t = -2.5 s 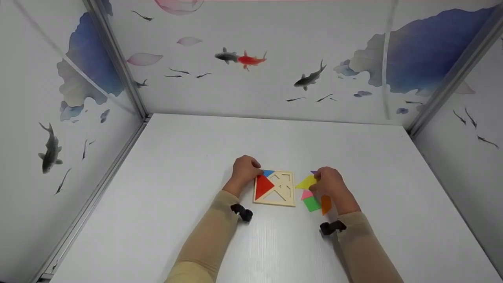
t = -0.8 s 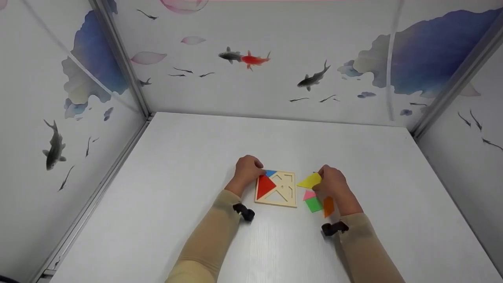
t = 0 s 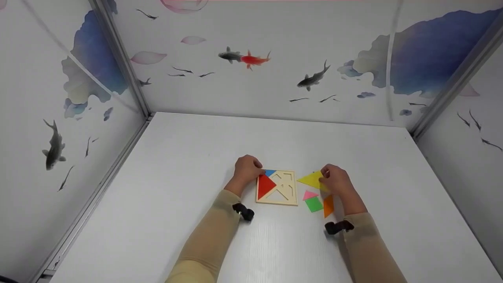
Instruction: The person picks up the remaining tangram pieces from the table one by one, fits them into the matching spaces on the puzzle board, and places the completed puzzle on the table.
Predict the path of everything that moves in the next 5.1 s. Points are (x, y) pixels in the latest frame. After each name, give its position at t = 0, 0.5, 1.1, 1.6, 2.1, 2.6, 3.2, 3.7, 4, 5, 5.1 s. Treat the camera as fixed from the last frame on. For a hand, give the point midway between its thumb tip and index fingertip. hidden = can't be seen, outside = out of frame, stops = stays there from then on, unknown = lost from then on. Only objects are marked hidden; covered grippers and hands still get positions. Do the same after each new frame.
large yellow triangle piece: (313, 180) (315, 177) (316, 174) (312, 173) (304, 174) (298, 177) (294, 181) (289, 186) (287, 188) (285, 191) (285, 191)
right hand: (323, 177) (324, 174) (325, 170) (319, 170) (313, 171) (307, 174) (301, 177) (296, 181) (294, 183) (291, 186) (291, 186)

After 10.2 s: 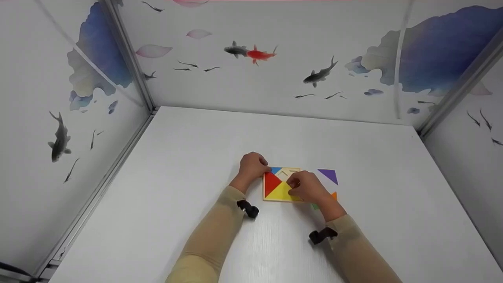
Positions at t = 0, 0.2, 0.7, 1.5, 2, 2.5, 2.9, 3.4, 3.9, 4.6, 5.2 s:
left hand: (273, 167) (273, 167) (273, 167) (273, 168) (276, 166) (281, 173) stops
right hand: (291, 189) (291, 189) (291, 189) (291, 189) (292, 188) (294, 187) (294, 184) (297, 179) (305, 175) (319, 178) (330, 187)

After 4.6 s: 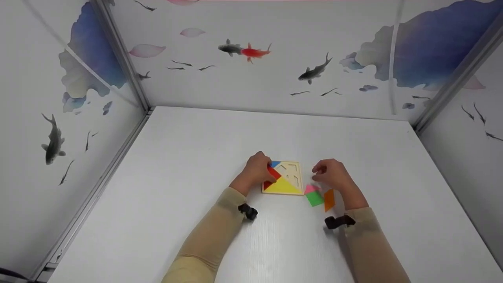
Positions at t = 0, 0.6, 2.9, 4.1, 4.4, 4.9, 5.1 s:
right hand: (315, 175) (326, 184) stops

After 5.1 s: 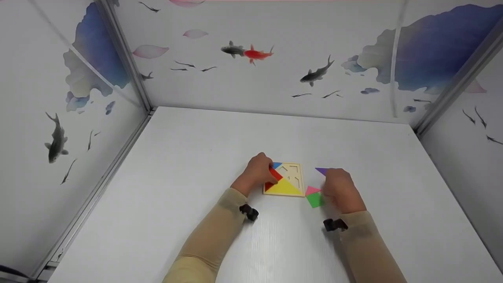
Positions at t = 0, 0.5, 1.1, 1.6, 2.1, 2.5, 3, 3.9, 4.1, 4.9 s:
orange parallelogram piece: hidden hidden (339, 197) (336, 193) (330, 183) (325, 179) (322, 176) (314, 172) (313, 172) (308, 172)
right hand: (330, 188) (335, 188) (339, 181) (338, 177) (332, 174) (329, 171) (326, 170) (320, 166) (319, 166) (315, 166)

